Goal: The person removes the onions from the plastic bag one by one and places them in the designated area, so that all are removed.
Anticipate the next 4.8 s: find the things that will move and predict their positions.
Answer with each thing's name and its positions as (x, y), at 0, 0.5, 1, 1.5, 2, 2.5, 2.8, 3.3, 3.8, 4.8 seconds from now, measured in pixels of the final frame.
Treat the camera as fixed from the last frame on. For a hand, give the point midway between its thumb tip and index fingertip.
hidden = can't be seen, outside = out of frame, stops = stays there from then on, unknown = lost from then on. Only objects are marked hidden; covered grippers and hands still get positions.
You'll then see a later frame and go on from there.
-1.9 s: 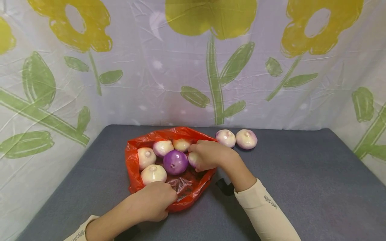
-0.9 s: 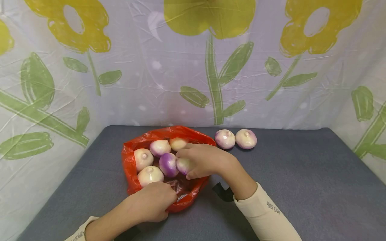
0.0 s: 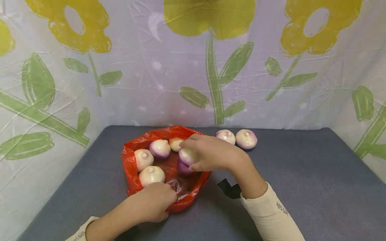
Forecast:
peeled white and purple onion: (188, 155) (195, 148) (203, 141) (213, 135) (223, 131) (231, 128) (237, 127) (246, 125) (251, 125) (264, 126)
right hand: (183, 159) (190, 151) (197, 146) (207, 137) (216, 132) (225, 129) (230, 128) (237, 125) (244, 124) (256, 125)

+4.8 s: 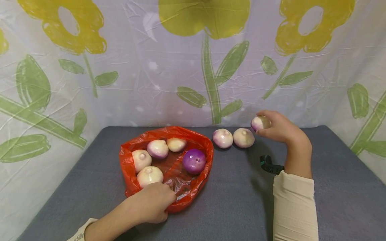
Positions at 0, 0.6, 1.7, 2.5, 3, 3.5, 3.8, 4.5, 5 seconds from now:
peeled white and purple onion: (260, 125) (266, 128) (263, 137) stops
right hand: (253, 123) (258, 127) (256, 136) (256, 135) (254, 134) (247, 126) (233, 124) (181, 154) (180, 165)

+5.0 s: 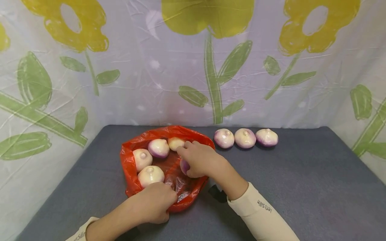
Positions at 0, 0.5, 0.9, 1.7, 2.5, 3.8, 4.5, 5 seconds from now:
peeled white and purple onion: (189, 165) (189, 167) (189, 168) (186, 172) (182, 173) (189, 170) (216, 157) (238, 155)
right hand: (181, 164) (185, 165) (191, 160) (181, 173) (176, 173) (184, 172) (212, 161) (232, 159)

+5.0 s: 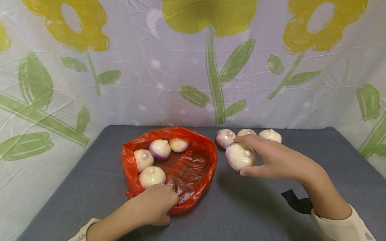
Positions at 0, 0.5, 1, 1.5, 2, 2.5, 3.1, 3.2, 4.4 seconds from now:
peeled white and purple onion: (240, 156) (258, 148) (276, 140) (291, 135) (298, 133) (296, 137) (293, 140) stops
right hand: (234, 160) (251, 150) (270, 140) (285, 133) (291, 131) (288, 133) (291, 139) stops

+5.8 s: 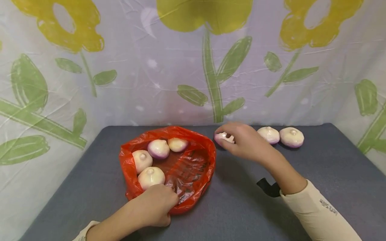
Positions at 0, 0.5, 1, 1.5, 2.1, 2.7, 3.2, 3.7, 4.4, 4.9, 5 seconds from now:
peeled white and purple onion: (158, 149) (158, 149) (157, 149) (157, 148) (169, 165) (176, 172) (178, 176) (182, 178) (185, 178) (191, 175) (193, 175)
right hand: (214, 139) (172, 163) (159, 159) (157, 157) (166, 167) (170, 171) (171, 176) (174, 178) (179, 178) (186, 175) (188, 174)

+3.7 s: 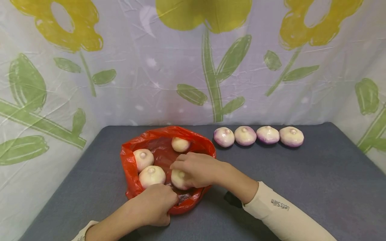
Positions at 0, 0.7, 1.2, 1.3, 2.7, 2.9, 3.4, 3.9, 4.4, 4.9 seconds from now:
peeled white and purple onion: (182, 178) (185, 178) (191, 175) (193, 175) (223, 169) (233, 169) (248, 157) (260, 145) (279, 133) (292, 127)
right hand: (174, 178) (179, 177) (186, 174) (188, 174) (215, 172) (225, 171) (240, 158) (254, 146) (272, 132) (287, 123)

